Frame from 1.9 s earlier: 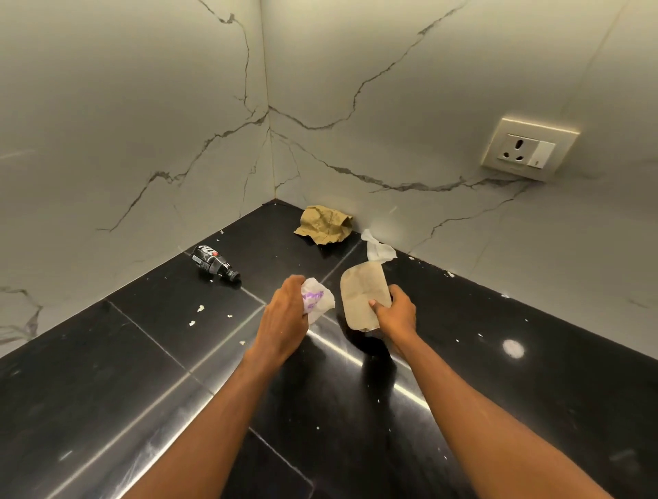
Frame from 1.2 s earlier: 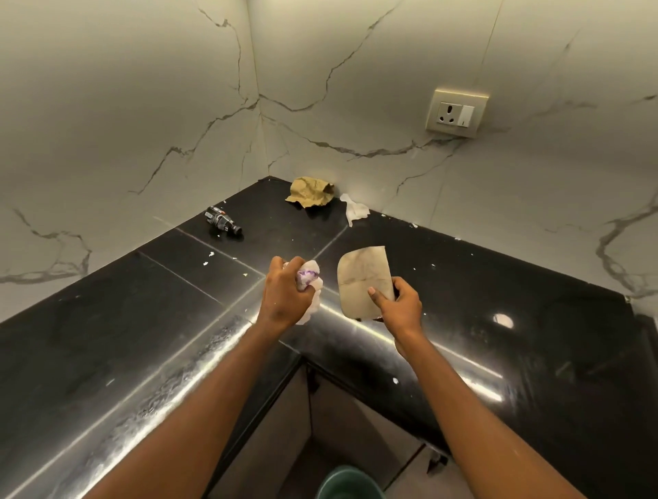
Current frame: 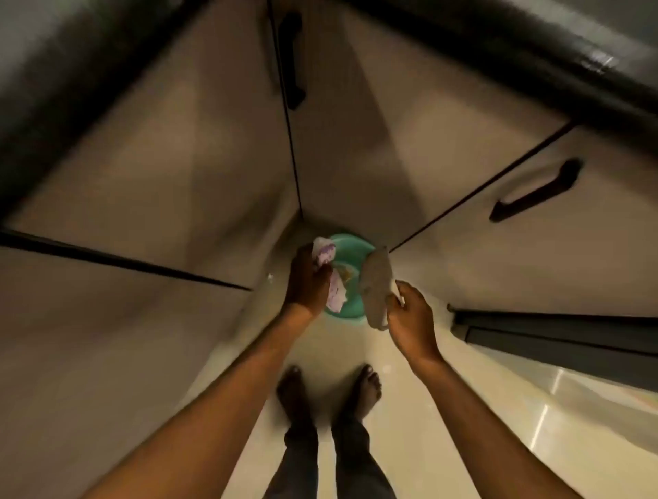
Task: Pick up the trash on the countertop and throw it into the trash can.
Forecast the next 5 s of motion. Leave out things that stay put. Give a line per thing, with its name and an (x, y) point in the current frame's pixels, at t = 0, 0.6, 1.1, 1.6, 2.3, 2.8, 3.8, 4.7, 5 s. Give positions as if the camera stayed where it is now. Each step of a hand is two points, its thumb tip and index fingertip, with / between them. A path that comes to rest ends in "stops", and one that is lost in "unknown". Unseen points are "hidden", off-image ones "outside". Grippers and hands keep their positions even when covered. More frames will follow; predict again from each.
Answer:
white wrapper with purple print: (331, 275) (337, 280) (341, 291) stops
flat beige cardboard piece: (376, 287) (351, 287) (356, 299) (356, 299) hidden hidden hidden hidden hidden
left hand: (325, 265)/(318, 252) (340, 268)/(326, 258) (333, 270)/(328, 258) (326, 253)/(322, 232) unknown
right hand: (390, 295)/(389, 283) (358, 281)/(355, 282) (376, 280)/(368, 274) (403, 247)/(400, 230) unknown

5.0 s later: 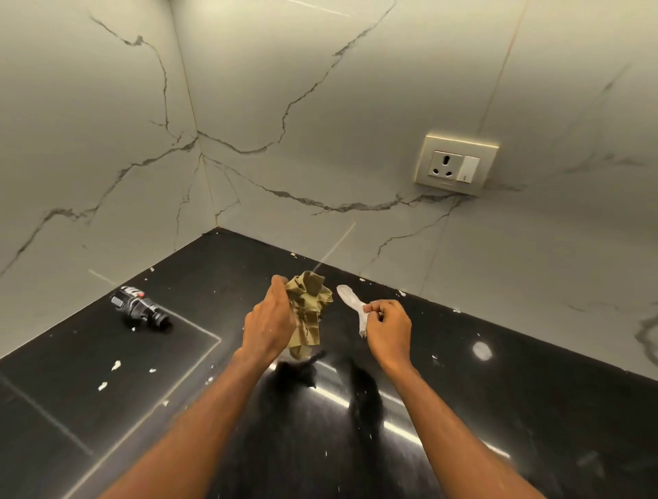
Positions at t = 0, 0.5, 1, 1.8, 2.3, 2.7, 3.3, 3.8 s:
crumpled yellow-brown paper: (305, 311) (314, 454) outside outside outside outside outside outside
small white tissue: (355, 305) (372, 417) outside outside outside outside outside outside
left hand: (289, 295)/(289, 294) (312, 411)/(278, 385) outside outside outside outside outside outside
right hand: (375, 313)/(364, 312) (384, 418)/(385, 409) outside outside outside outside outside outside

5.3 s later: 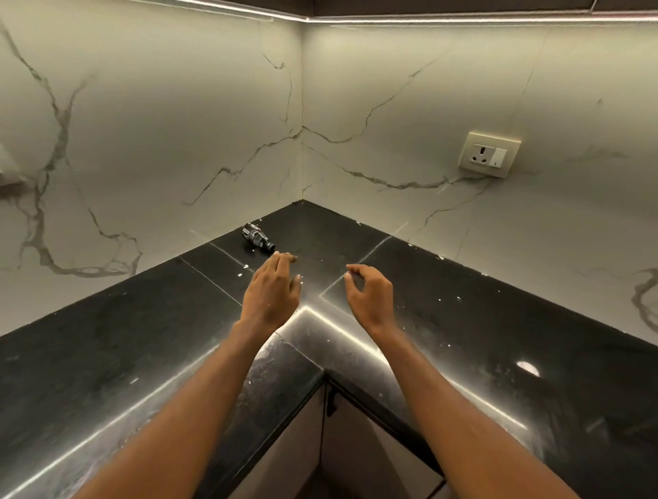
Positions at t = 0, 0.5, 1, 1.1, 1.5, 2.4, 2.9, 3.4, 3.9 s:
small black plastic bottle: (257, 238) (257, 238) (257, 238) (256, 237) (255, 232) (326, 311) (357, 438) outside outside
left hand: (297, 279)/(293, 260) (263, 251)/(261, 239) (247, 244)/(245, 235) (244, 246)/(242, 236) (241, 243)/(242, 234) (296, 321)/(300, 304) (317, 424)/(324, 398) outside/(327, 491) outside
right hand: (347, 274)/(348, 267) (303, 245)/(303, 238) (265, 240)/(273, 234) (261, 243)/(270, 237) (261, 237)/(269, 233) (339, 310)/(347, 312) (367, 415)/(377, 426) outside outside

